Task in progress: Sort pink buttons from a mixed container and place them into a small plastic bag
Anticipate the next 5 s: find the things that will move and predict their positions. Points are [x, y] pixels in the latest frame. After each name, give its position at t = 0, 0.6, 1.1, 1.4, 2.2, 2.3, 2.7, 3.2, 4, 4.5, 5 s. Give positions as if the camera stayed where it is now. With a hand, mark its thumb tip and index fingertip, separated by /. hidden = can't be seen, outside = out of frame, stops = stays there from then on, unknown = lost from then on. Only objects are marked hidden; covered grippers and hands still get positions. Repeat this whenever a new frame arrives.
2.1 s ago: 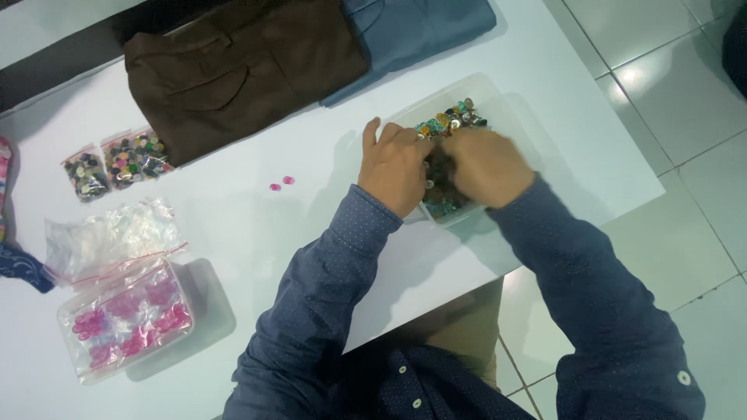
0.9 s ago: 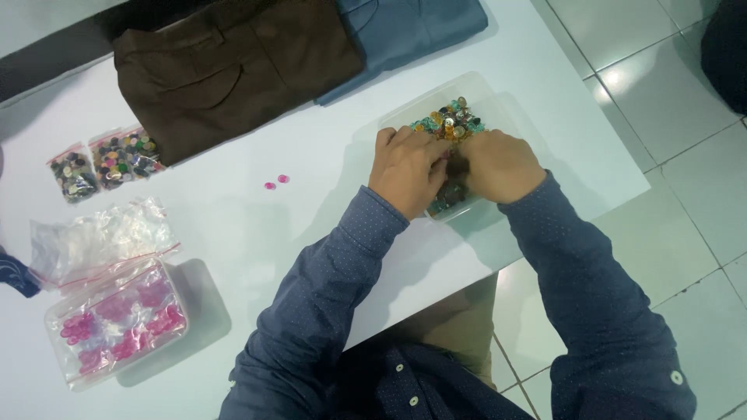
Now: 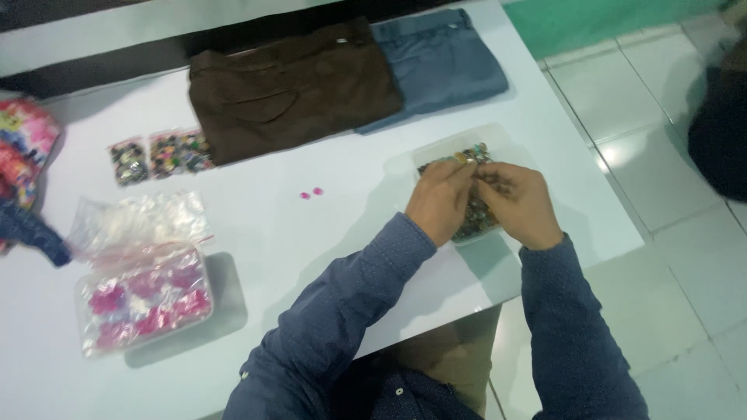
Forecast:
pink button: hidden [388, 193] [337, 200] [315, 203] [311, 196] [312, 196] [306, 203] stops
pink button: hidden [396, 191] [326, 200] [320, 198] stops
left hand: [468, 181]/[474, 167] [380, 199]/[387, 189] [302, 214]/[304, 208] [304, 215]/[305, 205] [302, 212]/[299, 193] [304, 212]/[299, 193] [316, 227]/[298, 197] [408, 233]/[425, 225] [459, 209]/[459, 216] [459, 198]/[451, 198] [469, 187]/[475, 177]
right hand: [472, 179]/[470, 172] [390, 206]/[384, 191] [318, 211]/[314, 205] [312, 211]/[307, 202] [317, 205]/[309, 193] [319, 207]/[311, 192] [341, 226]/[339, 200] [456, 281]/[443, 252] [516, 258]/[494, 231] [502, 220]/[500, 204] [486, 186]/[479, 172]

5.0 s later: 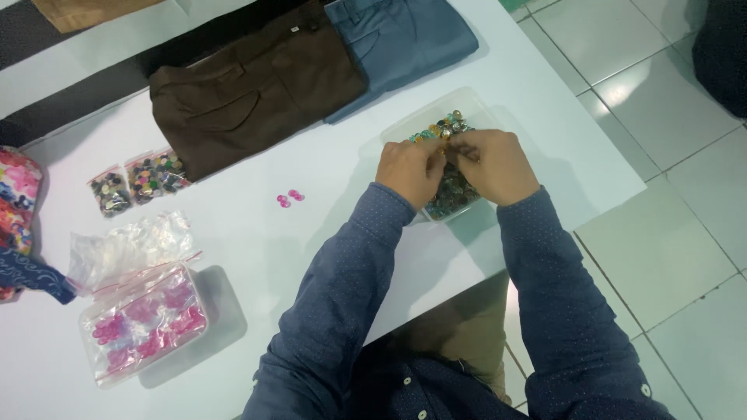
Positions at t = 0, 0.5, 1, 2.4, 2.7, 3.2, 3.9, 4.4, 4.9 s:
left hand: [437, 160]/[443, 148] [430, 153]/[432, 146] [426, 154]/[428, 144] [283, 225]/[282, 222] [271, 226]/[266, 217] [273, 224]/[270, 215] [272, 226]/[265, 210] [277, 225]/[272, 210] [328, 242]/[339, 229]
right hand: [454, 156]/[446, 143] [449, 182]/[444, 158] [448, 153]/[436, 139] [288, 228]/[285, 222] [280, 224]/[278, 215] [285, 217]/[279, 213] [283, 212]/[279, 205] [301, 230]/[293, 218] [450, 166]/[440, 155]

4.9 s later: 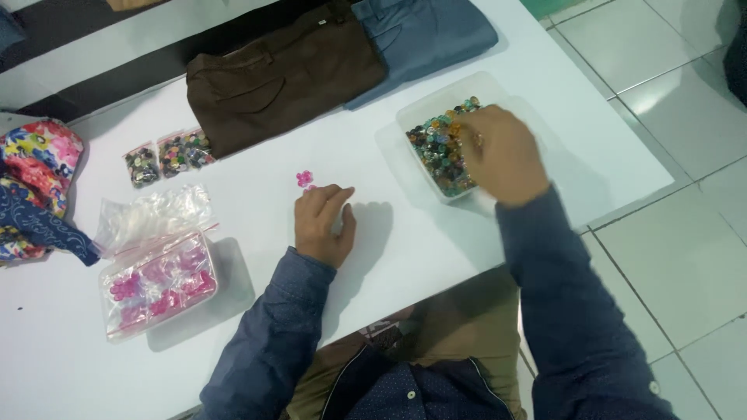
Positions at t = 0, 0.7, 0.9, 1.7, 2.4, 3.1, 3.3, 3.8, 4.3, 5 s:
left hand: [342, 206]/[353, 191] [449, 155]/[456, 151] [451, 154]/[451, 159] [455, 124]/[456, 127] [442, 127]/[438, 128] [438, 143]/[440, 153] [439, 138]/[440, 146] [436, 132]/[439, 134] [451, 127]/[454, 131] [452, 128]/[460, 117]
right hand: [464, 135]/[455, 125] [500, 146]/[486, 144] [496, 164]/[490, 163] [490, 149]/[489, 162] [484, 137]/[477, 130] [475, 154]/[463, 136] [479, 161]/[465, 145] [476, 152]/[470, 142] [478, 149]/[480, 143] [476, 144]/[477, 139]

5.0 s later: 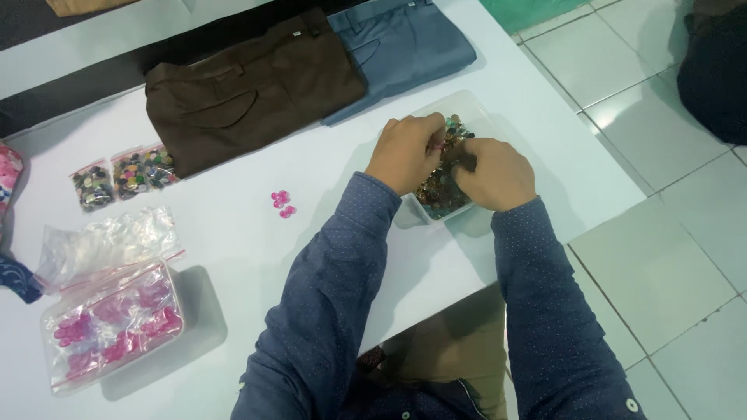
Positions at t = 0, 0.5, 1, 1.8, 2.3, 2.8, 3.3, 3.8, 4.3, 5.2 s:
pink button: hidden hidden hidden hidden [385, 176] [272, 236] [268, 232] hidden hidden hidden
pink button: hidden hidden hidden hidden [403, 164] [300, 214] [289, 219] [296, 219] stops
left hand: [433, 152]/[441, 141] [417, 171]/[422, 162] [414, 160]/[414, 157] [418, 154]/[424, 147] [385, 176]/[392, 168] [283, 236]/[277, 232] [282, 235]/[273, 228] [266, 226]/[269, 237] [248, 218]/[252, 223] [251, 211]/[258, 220]
right hand: [458, 169]/[459, 163] [451, 177]/[444, 170] [464, 155]/[451, 144] [439, 157]/[436, 140] [394, 176]/[393, 163] [293, 227]/[288, 222] [279, 236]/[276, 225] [278, 218]/[269, 214] [155, 224]/[153, 204] [132, 202]/[133, 196]

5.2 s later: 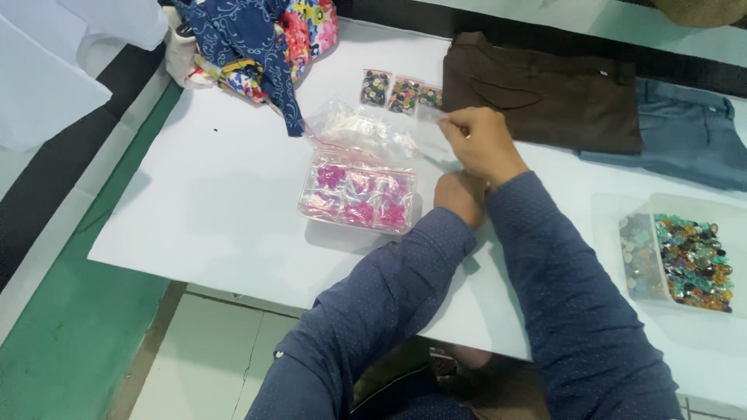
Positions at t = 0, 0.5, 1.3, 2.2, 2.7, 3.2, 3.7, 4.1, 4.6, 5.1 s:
small clear zip bag: [430, 126] [526, 130] [522, 131] [508, 138] [526, 137] [519, 141] [543, 132] [535, 132] [531, 133] [516, 173]
left hand: [480, 186]/[479, 196] [511, 176]/[510, 164] [504, 143]/[503, 149] [527, 154]/[518, 160] [531, 156]/[524, 158] [522, 156]/[518, 160] [519, 162]/[515, 163] [517, 158]/[525, 142] [521, 163]/[526, 153] [507, 191]/[537, 142]
right hand: [443, 124]/[440, 120] [537, 140]/[529, 141] [520, 160]/[538, 139] [531, 162]/[522, 155] [536, 163]/[526, 159] [532, 162]/[525, 163] [551, 153]/[542, 155] [547, 152]/[540, 155] [539, 162]/[537, 146] [520, 174]/[524, 158]

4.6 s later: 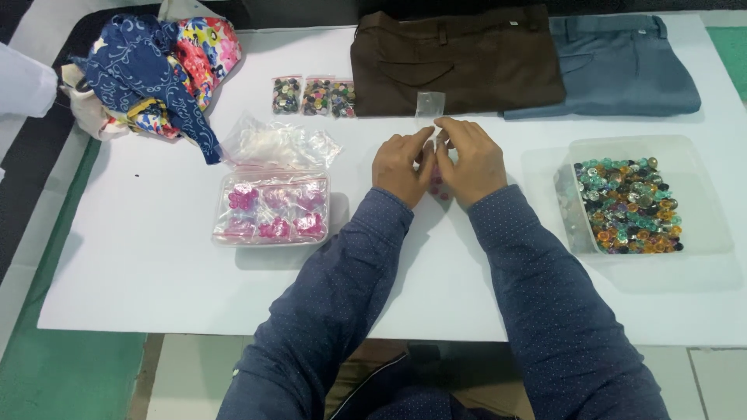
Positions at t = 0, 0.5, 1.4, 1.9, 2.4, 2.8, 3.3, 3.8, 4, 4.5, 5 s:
small clear zip bag: [430, 113] [430, 155] [414, 135] [414, 135] [427, 140] [403, 129] [408, 132] [410, 134] [411, 133] [411, 135] [421, 138]
pink button: hidden hidden [430, 163] [432, 160] [437, 129] hidden hidden hidden hidden hidden hidden
pink button: hidden hidden [437, 164] [436, 162] [440, 130] hidden hidden hidden hidden hidden hidden
pink button: hidden hidden [435, 171] [435, 171] [435, 171] [435, 171] [438, 160] [441, 149] hidden hidden hidden
left hand: [431, 145]/[433, 134] [431, 174]/[441, 120] [428, 145]/[418, 111] [431, 147]/[416, 113] [443, 154]/[430, 117] [416, 137]/[399, 108] [424, 140]/[406, 111] [424, 141]/[408, 112] [426, 141]/[409, 111] [427, 142]/[408, 110] [437, 146]/[420, 113]
right hand: [444, 140]/[436, 126] [433, 155]/[433, 139] [449, 166]/[429, 161] [445, 164]/[433, 157] [442, 128]/[438, 115] [439, 164]/[427, 151] [432, 167]/[426, 160] [443, 151]/[440, 144] [438, 168]/[433, 157] [437, 158]/[436, 151] [453, 115]/[450, 112]

